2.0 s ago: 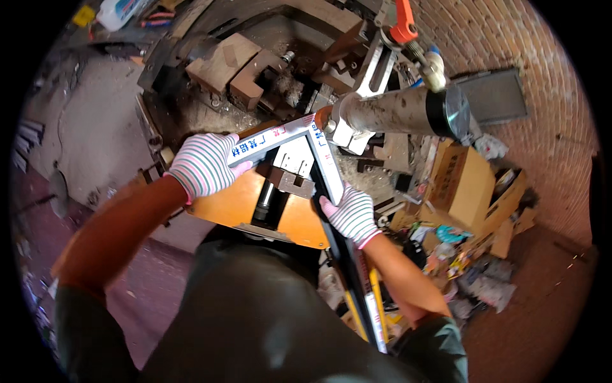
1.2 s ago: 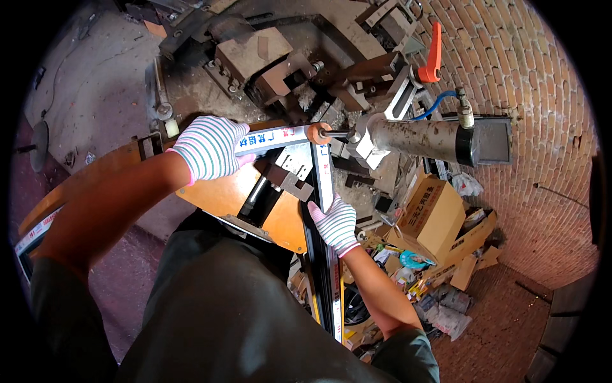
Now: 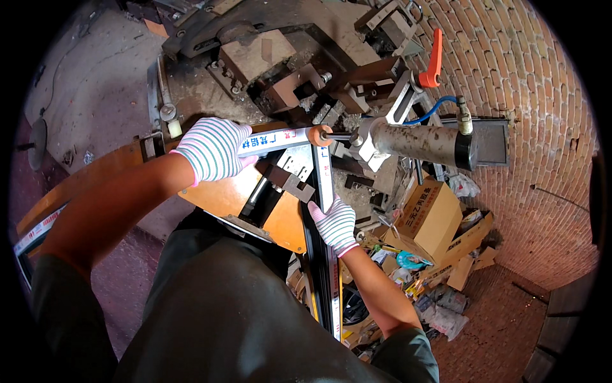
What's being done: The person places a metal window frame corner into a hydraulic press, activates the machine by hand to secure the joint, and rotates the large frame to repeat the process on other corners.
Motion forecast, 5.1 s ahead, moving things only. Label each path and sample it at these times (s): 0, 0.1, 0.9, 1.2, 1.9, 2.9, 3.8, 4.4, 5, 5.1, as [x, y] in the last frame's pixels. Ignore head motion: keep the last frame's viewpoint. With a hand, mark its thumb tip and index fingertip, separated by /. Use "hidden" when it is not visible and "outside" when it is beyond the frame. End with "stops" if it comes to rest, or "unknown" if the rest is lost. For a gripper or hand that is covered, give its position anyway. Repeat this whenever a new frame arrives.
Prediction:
large rectangular metal window frame: [304, 137] [305, 137] [306, 134] [299, 126] [305, 126] [313, 132] [223, 132] [78, 131] [201, 219] [209, 221]
left hand: [252, 158]/[237, 136] [252, 158]/[237, 136] [255, 156]/[237, 133] [276, 130]/[267, 105] [197, 44]/[178, 32] [99, 196]/[78, 186] unknown
right hand: [309, 204]/[325, 197] [309, 204]/[325, 197] [309, 201]/[325, 193] [305, 197]/[327, 185] [302, 195]/[312, 189] [316, 196]/[330, 193] [294, 215]/[332, 199] [153, 164]/[175, 144] [125, 140]/[138, 133] [121, 137]/[134, 129]

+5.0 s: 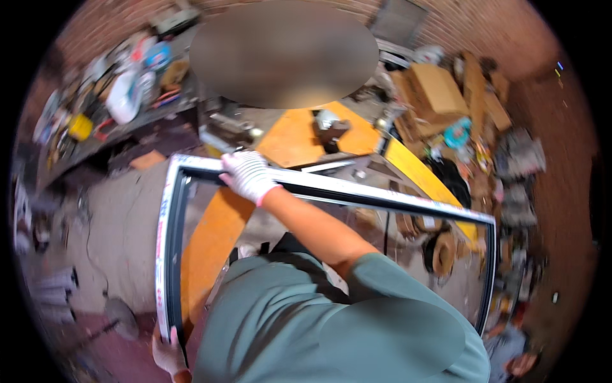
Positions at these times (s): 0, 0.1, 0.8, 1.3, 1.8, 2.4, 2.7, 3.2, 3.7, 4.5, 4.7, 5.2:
large rectangular metal window frame: [306, 184] [311, 184] [444, 204] [480, 210] [485, 211] [363, 177] [376, 182] [373, 212] [372, 208] [347, 77] [328, 88] [321, 92]
left hand: [173, 333]/[158, 325] [173, 333]/[161, 328] [293, 201]/[292, 169] [357, 195]/[354, 178] [342, 192]/[336, 174] [381, 188]/[358, 171] [383, 192]/[355, 176] [358, 232]/[338, 220] [258, 293]/[228, 296] [166, 335]/[148, 343] [170, 337]/[153, 344] [175, 325]/[159, 333]
right hand: [224, 177]/[229, 167] [218, 180]/[224, 169] [400, 214]/[408, 201] [481, 279]/[489, 282] [481, 280]/[482, 288] [490, 270]/[491, 275] unknown

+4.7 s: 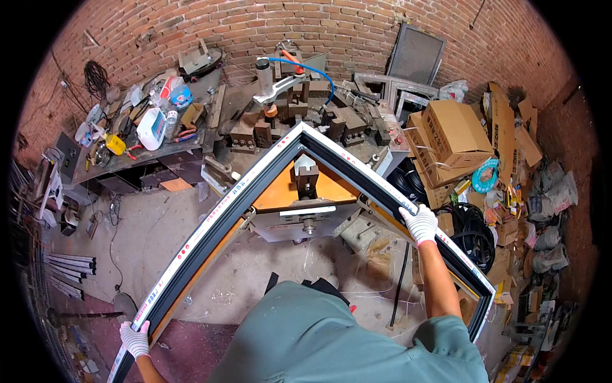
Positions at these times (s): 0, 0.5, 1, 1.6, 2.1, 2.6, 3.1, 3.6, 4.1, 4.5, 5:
large rectangular metal window frame: [302, 132] [301, 137] [288, 152] [337, 162] [347, 167] [309, 139] [301, 136] [300, 140] stops
left hand: [147, 326]/[132, 326] [155, 319]/[141, 320] [171, 308]/[145, 296] [164, 306]/[139, 284] [163, 304]/[139, 282] [195, 271]/[172, 249] [287, 180]/[274, 157] [288, 163]/[274, 162] stops
right hand: [401, 210]/[418, 213] [397, 210]/[414, 211] [400, 211]/[417, 201] [427, 257]/[454, 236] [426, 257]/[453, 238] [406, 236]/[430, 216] [335, 172]/[345, 163] [325, 167]/[342, 166] stops

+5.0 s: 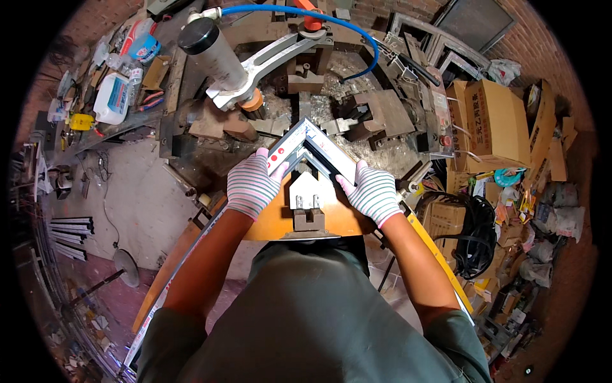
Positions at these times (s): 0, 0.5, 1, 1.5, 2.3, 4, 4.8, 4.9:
swivel clamp arm with pneumatic cylinder: [239, 84] [242, 70] [317, 95] [315, 101] stops
left hand: [283, 166]/[265, 162] [238, 76]/[225, 50] [324, 109]/[313, 79] [265, 190]/[248, 170] [273, 179]/[252, 164] [276, 174]/[258, 167] stops
right hand: [338, 179]/[362, 176] [337, 175]/[357, 172] [337, 173]/[358, 170] [345, 188]/[358, 172] [347, 189]/[363, 172] stops

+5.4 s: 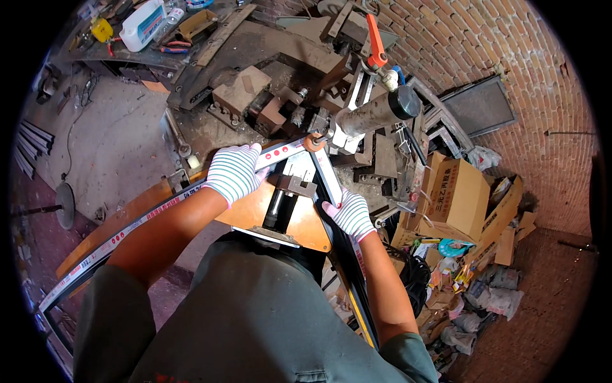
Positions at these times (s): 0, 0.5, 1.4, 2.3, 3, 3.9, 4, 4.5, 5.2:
large rectangular metal window frame: [298, 146] [302, 145] [304, 138] [313, 138] [289, 114] [301, 263] [307, 260] [322, 261] [369, 253]
swivel clamp arm with pneumatic cylinder: [351, 120] [351, 120] [295, 64] [298, 61] stops
left hand: [265, 168]/[251, 156] [275, 166]/[255, 153] [284, 50]/[262, 41] [185, 204]/[156, 195] [129, 215]/[100, 214] [89, 249]/[78, 248] [89, 248]/[80, 249] [104, 231]/[90, 220] [198, 204]/[183, 183]
right hand: [322, 205]/[336, 194] [325, 203]/[342, 191] [349, 261]/[364, 249] [353, 273]/[364, 268] [366, 293]/[383, 284] [242, 255]/[258, 244] [238, 249]/[254, 240] [230, 237]/[244, 226] [366, 350]/[374, 356]

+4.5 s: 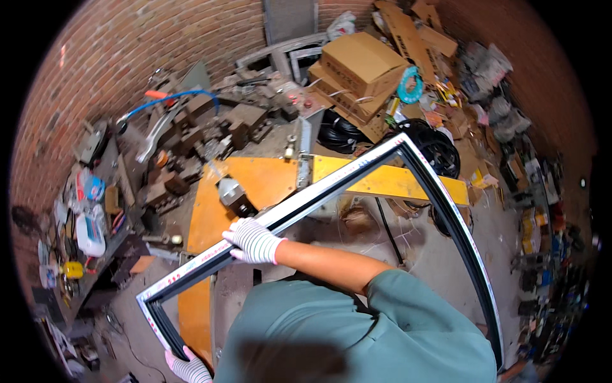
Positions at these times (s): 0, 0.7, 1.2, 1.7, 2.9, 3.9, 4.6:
large rectangular metal window frame: [306, 199] [326, 159] [288, 180] [257, 110] [211, 163] [315, 172] [329, 172]
left hand: [184, 343]/[172, 347] [209, 262]/[189, 261] [195, 319]/[173, 325] [165, 360]/[149, 373] [211, 366]/[196, 375] [209, 361]/[173, 367] [207, 354]/[177, 359]
right hand: [236, 252]/[236, 237] [444, 210]/[456, 206] [443, 194]/[454, 191] [402, 176]/[414, 166] [345, 178]/[357, 164] [361, 195]/[375, 163] [412, 200]/[422, 168]

